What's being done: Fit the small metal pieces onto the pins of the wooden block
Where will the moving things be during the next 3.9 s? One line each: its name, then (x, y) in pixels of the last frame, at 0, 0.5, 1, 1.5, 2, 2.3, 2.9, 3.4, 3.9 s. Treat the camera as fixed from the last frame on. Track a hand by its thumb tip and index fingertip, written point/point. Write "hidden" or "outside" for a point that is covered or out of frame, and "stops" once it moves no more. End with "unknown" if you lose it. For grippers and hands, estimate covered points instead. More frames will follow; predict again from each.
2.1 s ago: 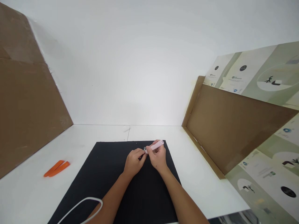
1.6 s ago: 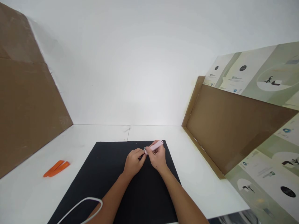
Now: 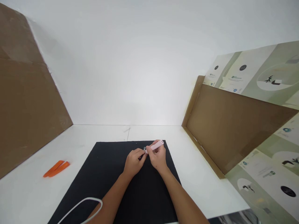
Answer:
left hand: (146, 153)/(146, 156) (146, 153)/(147, 156) (139, 148)/(140, 148) (139, 150)/(139, 150) (140, 150)/(140, 150) (139, 150)/(139, 149) (139, 154)/(138, 157) (149, 160)/(147, 149) (149, 156)/(148, 149)

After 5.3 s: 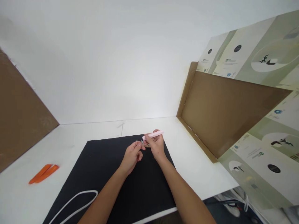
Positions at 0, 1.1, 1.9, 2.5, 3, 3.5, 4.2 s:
right hand: (146, 135)/(154, 132) (146, 135)/(154, 134) (152, 132)/(158, 134) (151, 133)/(157, 134) (152, 132)/(158, 133) (150, 133)/(156, 134) (149, 134)/(155, 136)

